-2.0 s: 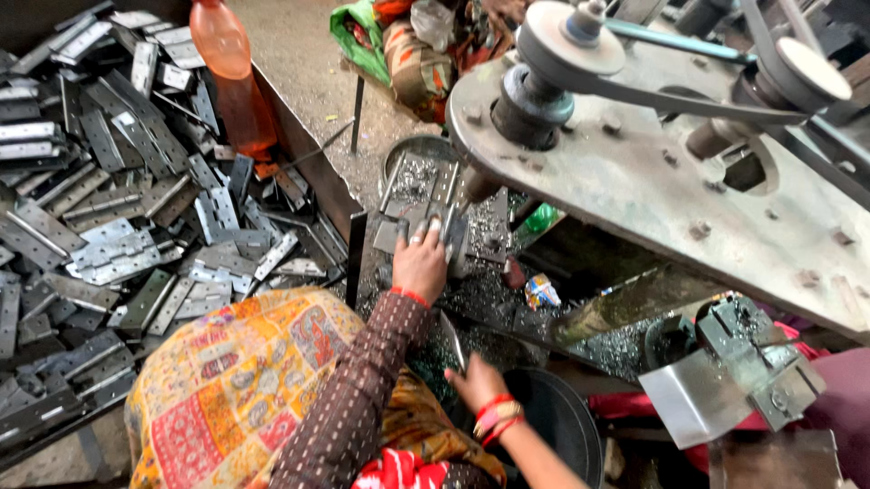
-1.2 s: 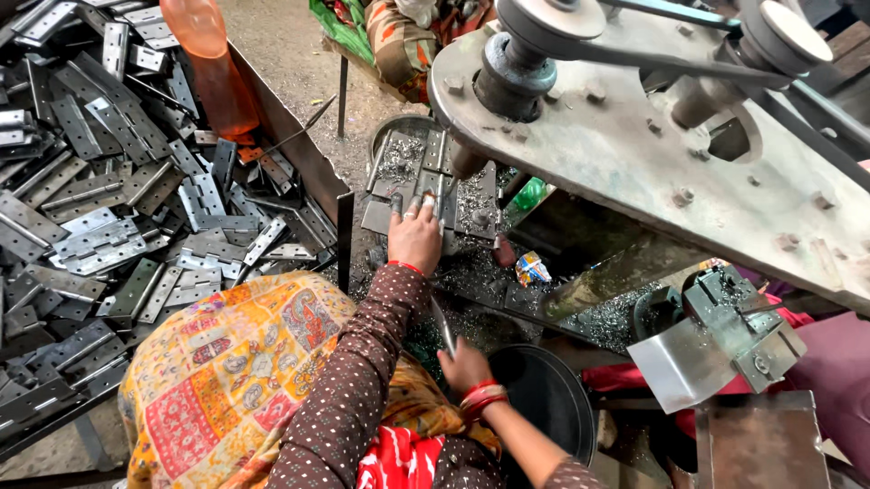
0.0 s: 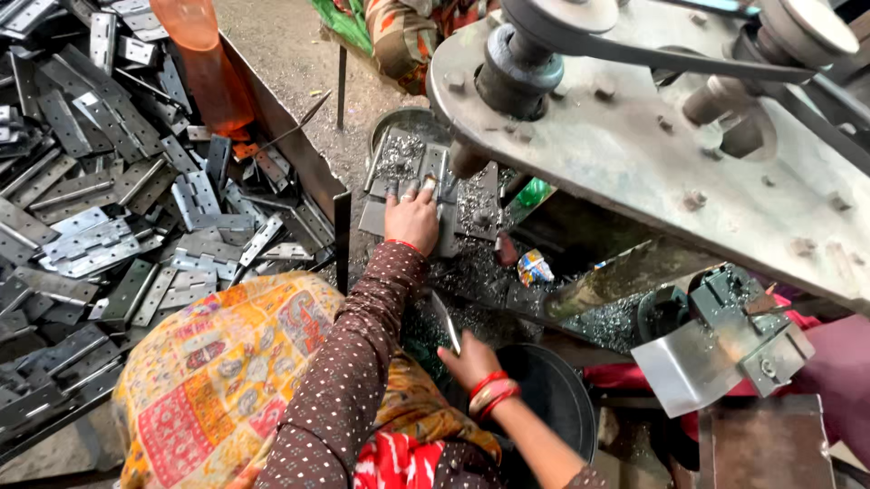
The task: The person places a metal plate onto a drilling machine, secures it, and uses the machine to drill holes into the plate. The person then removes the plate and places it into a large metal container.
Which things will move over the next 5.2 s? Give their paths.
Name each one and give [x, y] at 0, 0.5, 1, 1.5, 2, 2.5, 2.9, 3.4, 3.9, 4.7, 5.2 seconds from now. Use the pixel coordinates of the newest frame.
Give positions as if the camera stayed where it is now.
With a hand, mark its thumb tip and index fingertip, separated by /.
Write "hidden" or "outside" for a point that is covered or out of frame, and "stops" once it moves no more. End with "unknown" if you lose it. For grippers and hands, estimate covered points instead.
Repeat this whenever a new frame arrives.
metal drill feed lever: [447, 323] [445, 319] [450, 320] [450, 323] [436, 328] [445, 322] [446, 332] [445, 332] [446, 337] [449, 333] [429, 302]
steel hinge plate: [434, 173] [427, 188] [439, 237] [424, 214] [423, 204] [433, 192] [433, 196] [433, 179] [437, 165] [423, 165] [423, 165]
left hand: [430, 210]/[431, 206] [427, 223]/[427, 218] [443, 251]/[443, 246] [425, 246]/[417, 222] [425, 229]/[417, 223] [429, 221]/[427, 211] [429, 226]/[427, 217] [427, 220]/[427, 213] [438, 212]/[438, 211] [249, 247]/[252, 231] [329, 228]/[327, 205]
right hand: [443, 351]/[463, 348] [439, 346]/[460, 342] [439, 343]/[461, 338] [441, 347]/[464, 341] [435, 351]/[448, 348] [443, 347]/[459, 345] [442, 357]/[465, 342] [441, 354]/[456, 350] [446, 353]/[459, 349] [440, 356]/[456, 352] [429, 332]/[445, 330]

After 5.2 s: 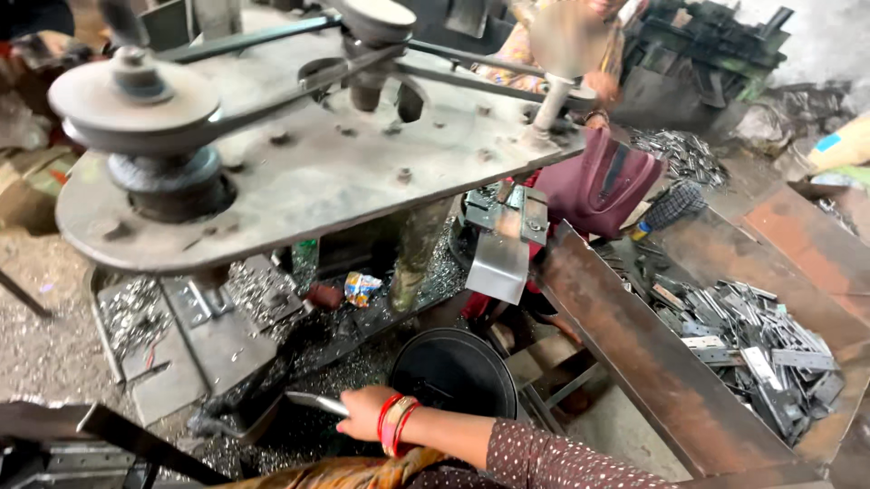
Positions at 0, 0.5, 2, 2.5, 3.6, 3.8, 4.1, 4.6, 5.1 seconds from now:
metal drill feed lever: [318, 403] [301, 417] [336, 412] [347, 416] [352, 416] [350, 414] [346, 404] stops
steel hinge plate: hidden hidden [233, 334] [239, 325] [233, 305] [232, 300] [223, 288] [236, 315] [271, 349]
right hand: [339, 428]/[352, 411] [321, 448]/[335, 429] [347, 440]/[365, 411] [362, 436]/[371, 418] [365, 436]/[377, 418] [365, 435]/[377, 415] [363, 434]/[377, 411] [357, 436]/[375, 413] [354, 437]/[371, 416]

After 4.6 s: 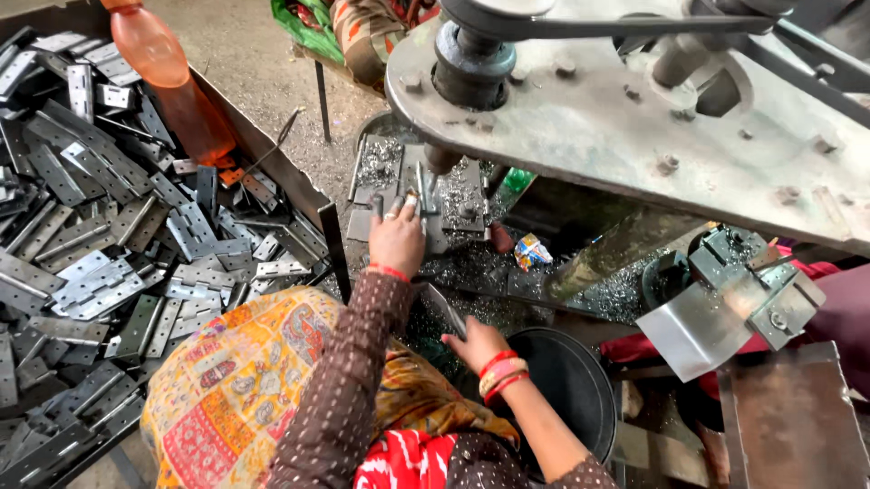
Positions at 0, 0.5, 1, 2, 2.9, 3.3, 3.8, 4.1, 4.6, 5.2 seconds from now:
metal drill feed lever: [449, 314] [450, 310] [449, 311] [449, 329] [446, 329] [450, 320] [475, 332] [456, 315] [486, 326] [451, 312]
steel hinge plate: [417, 187] [431, 228] [419, 214] [422, 194] [416, 180] [412, 168] stops
steel hinge plate: hidden hidden hidden hidden hidden hidden hidden [201, 306] [213, 273] [359, 235]
left hand: [414, 228]/[413, 221] [427, 245]/[425, 242] [418, 245]/[408, 223] [421, 217]/[418, 206] [415, 211]/[412, 207] [415, 209]/[414, 205] [322, 233]/[315, 220] [175, 292]/[140, 276] [236, 274]/[233, 265] [369, 269]/[372, 245]

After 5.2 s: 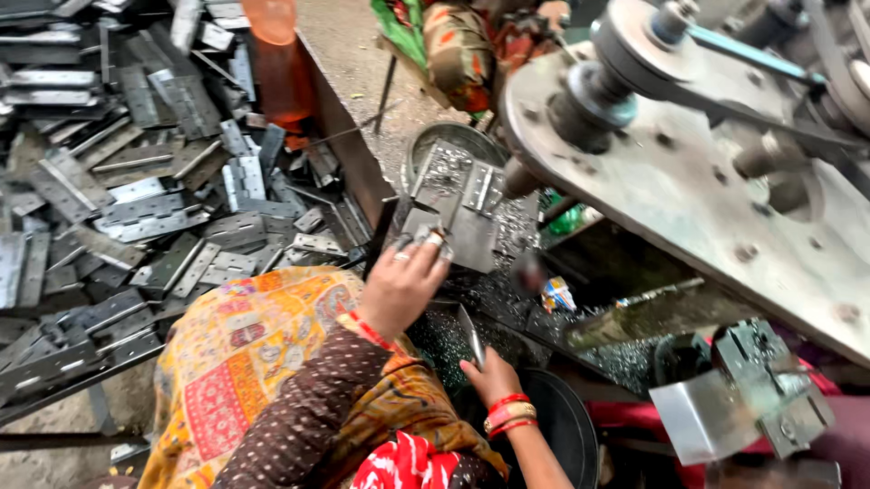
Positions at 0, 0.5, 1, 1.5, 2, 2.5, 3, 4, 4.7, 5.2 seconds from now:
steel hinge plate: [430, 239] [478, 224] [478, 215] [479, 220] [482, 208] [486, 205] [483, 206] [491, 269] [477, 246] [472, 218]
left hand: [429, 273]/[440, 252] [471, 248]/[468, 235] [468, 245]/[466, 232] [471, 247]/[467, 235] [473, 239]/[471, 230] [476, 232]/[474, 225] [472, 236]/[471, 230] [480, 287]/[480, 277] [469, 270]/[465, 245] [467, 245]/[461, 232]

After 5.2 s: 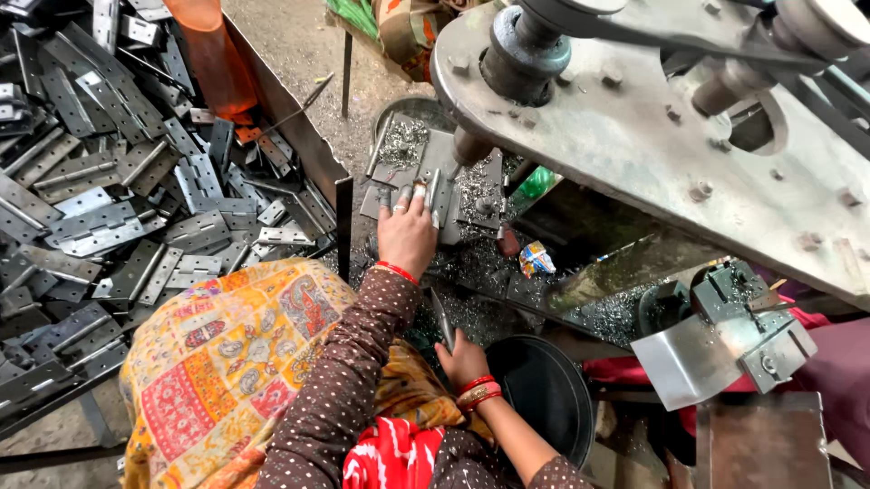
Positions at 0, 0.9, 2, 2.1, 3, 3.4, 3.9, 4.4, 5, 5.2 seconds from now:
metal drill feed lever: [442, 319] [449, 318] [449, 330] [451, 318] [456, 323] [459, 326] [458, 328] [448, 320] [446, 317] [445, 325]
steel hinge plate: [430, 194] [440, 196] [440, 177] [441, 170] stops
steel hinge plate: hidden hidden hidden hidden hidden [199, 238] [207, 234] [393, 208] [432, 212] [434, 205]
left hand: [428, 223]/[422, 210] [434, 219]/[431, 210] [436, 216]/[432, 203] [435, 213]/[432, 204] [217, 238]/[214, 230] [218, 234]/[214, 230] [214, 233]/[213, 221] [385, 220]/[386, 197] [429, 240]/[425, 220] [429, 228]/[428, 214]
right hand: [437, 346]/[453, 343] [444, 350]/[464, 348] [442, 350]/[461, 347] [446, 351]/[466, 350] [450, 352]/[467, 354] [451, 353]/[465, 357] [452, 355]/[467, 358] [441, 350]/[462, 348] stops

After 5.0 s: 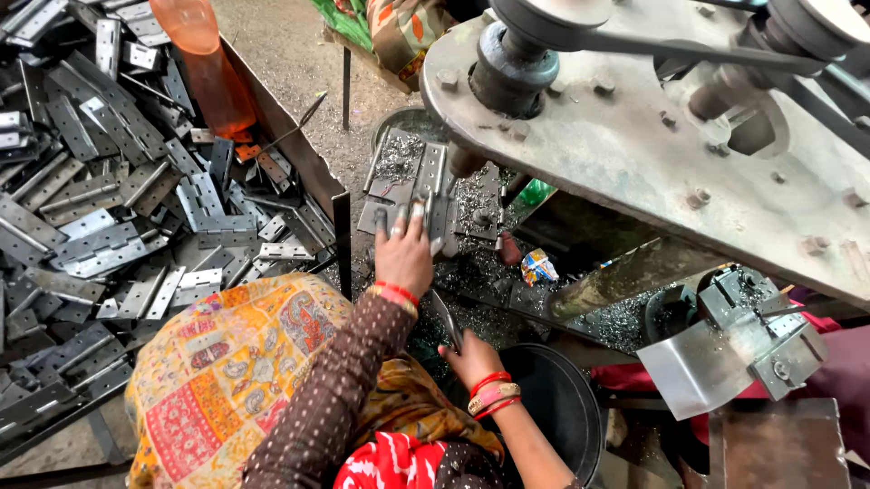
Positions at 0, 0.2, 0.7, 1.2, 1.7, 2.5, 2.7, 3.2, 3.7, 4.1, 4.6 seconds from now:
metal drill feed lever: [447, 321] [447, 328] [450, 322] [448, 324] [442, 336] [449, 333] [447, 340] [451, 328] stops
steel hinge plate: [426, 217] [427, 210] [427, 215] [426, 211] [428, 209] [430, 201] [435, 187] [438, 173] [432, 192] [450, 267] [418, 224]
left hand: [424, 245]/[419, 226] [424, 233]/[421, 220] [423, 241]/[420, 228] [424, 236]/[421, 222] [422, 240]/[420, 226] [423, 228]/[423, 221] [429, 218]/[428, 209] [430, 217]/[430, 215] [429, 232]/[431, 229] [434, 276]/[433, 268] [415, 253]/[411, 223]

